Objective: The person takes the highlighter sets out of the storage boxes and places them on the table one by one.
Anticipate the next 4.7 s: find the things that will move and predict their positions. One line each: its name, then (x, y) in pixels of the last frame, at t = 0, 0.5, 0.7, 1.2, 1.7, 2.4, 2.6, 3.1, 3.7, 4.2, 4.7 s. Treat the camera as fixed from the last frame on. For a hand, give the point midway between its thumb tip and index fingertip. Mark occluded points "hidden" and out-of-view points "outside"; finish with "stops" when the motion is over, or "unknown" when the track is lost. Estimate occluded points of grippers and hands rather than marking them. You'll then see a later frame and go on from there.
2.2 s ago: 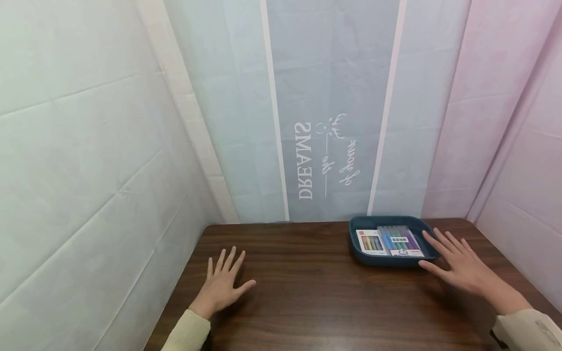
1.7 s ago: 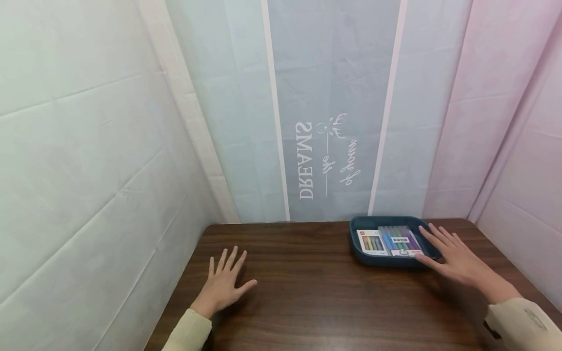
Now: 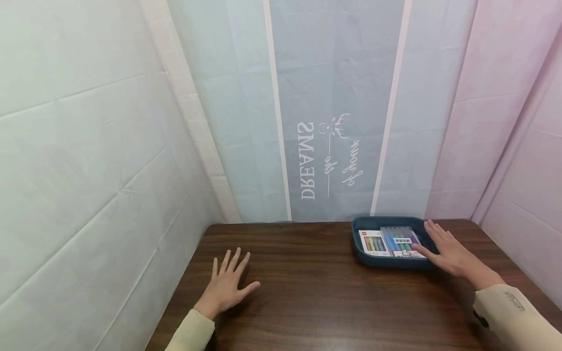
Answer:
dark teal plastic storage tray: (397, 242) (397, 242) (396, 242) (393, 242) (386, 243) (376, 244) (374, 245) (367, 246) hidden hidden (344, 250)
clear pack of colorful highlighters: (402, 242) (402, 242) (401, 242) (400, 242) (393, 243) (384, 245) (382, 245) (375, 246) hidden hidden (353, 251)

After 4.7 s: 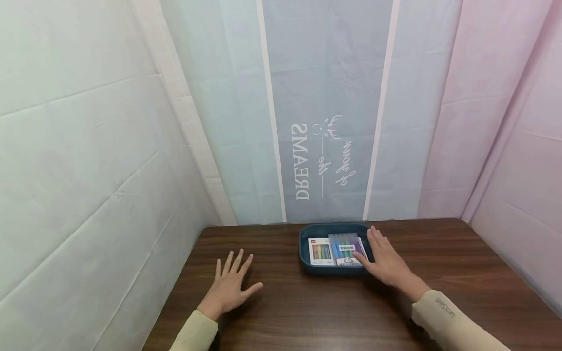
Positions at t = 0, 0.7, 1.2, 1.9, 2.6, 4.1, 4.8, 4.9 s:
dark teal plastic storage tray: (338, 248) (329, 247) (323, 247) stops
clear pack of colorful highlighters: (347, 249) (338, 248) (332, 247) stops

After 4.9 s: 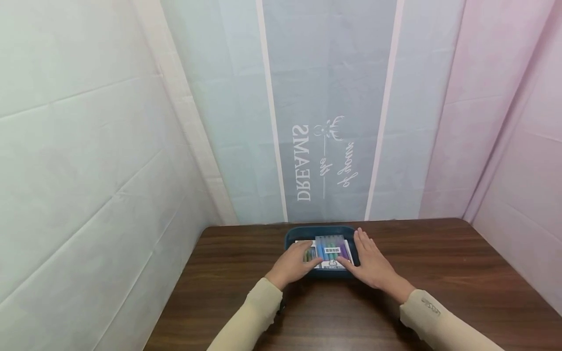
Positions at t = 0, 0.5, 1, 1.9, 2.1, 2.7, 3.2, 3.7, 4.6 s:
left hand: (322, 253) (327, 254) (328, 254) (329, 256) stops

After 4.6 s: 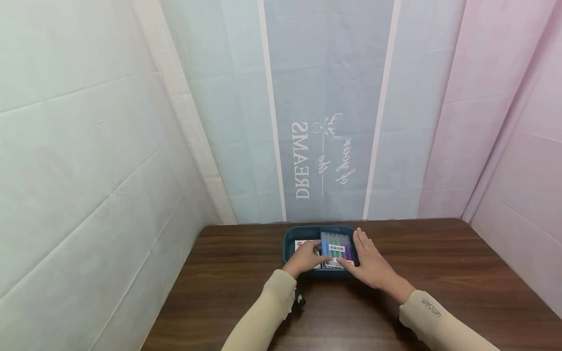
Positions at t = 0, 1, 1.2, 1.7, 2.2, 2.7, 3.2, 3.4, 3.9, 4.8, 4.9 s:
clear pack of colorful highlighters: (337, 249) (338, 244) (339, 244) (339, 244) (339, 244) (336, 242) (332, 239) (328, 237) (321, 234) (312, 240) (312, 240)
left hand: (332, 252) (331, 249) (332, 250) (333, 252) (332, 249) (329, 246) (325, 242) (322, 241) (312, 237) (302, 244) (302, 244)

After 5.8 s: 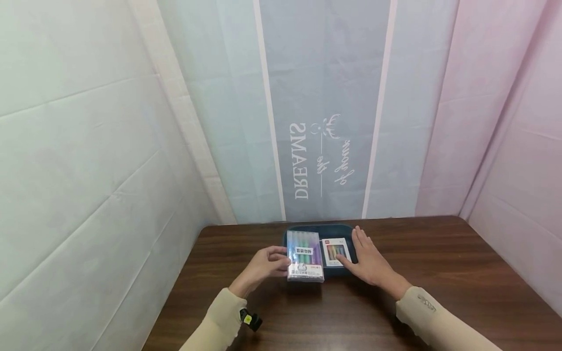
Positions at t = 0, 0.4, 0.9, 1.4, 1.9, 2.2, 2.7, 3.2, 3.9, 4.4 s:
clear pack of colorful highlighters: (304, 254) (303, 260) (301, 269) (298, 277) (297, 285) (296, 290) (295, 294) (301, 299) (315, 307) (323, 308)
left hand: (293, 259) (291, 266) (290, 276) (287, 284) (285, 293) (284, 297) (282, 302) (288, 306) (302, 313) (310, 315)

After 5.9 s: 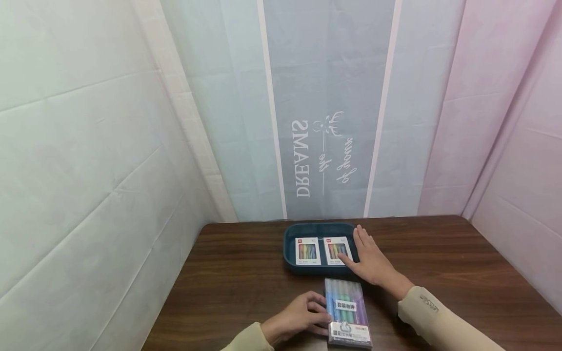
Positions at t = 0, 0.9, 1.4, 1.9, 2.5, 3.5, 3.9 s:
clear pack of colorful highlighters: (346, 309) (350, 308) (352, 307) (354, 306) (355, 307) (359, 309) (360, 308)
left hand: (334, 317) (338, 316) (340, 316) (342, 315) (344, 315) (349, 319) (349, 319)

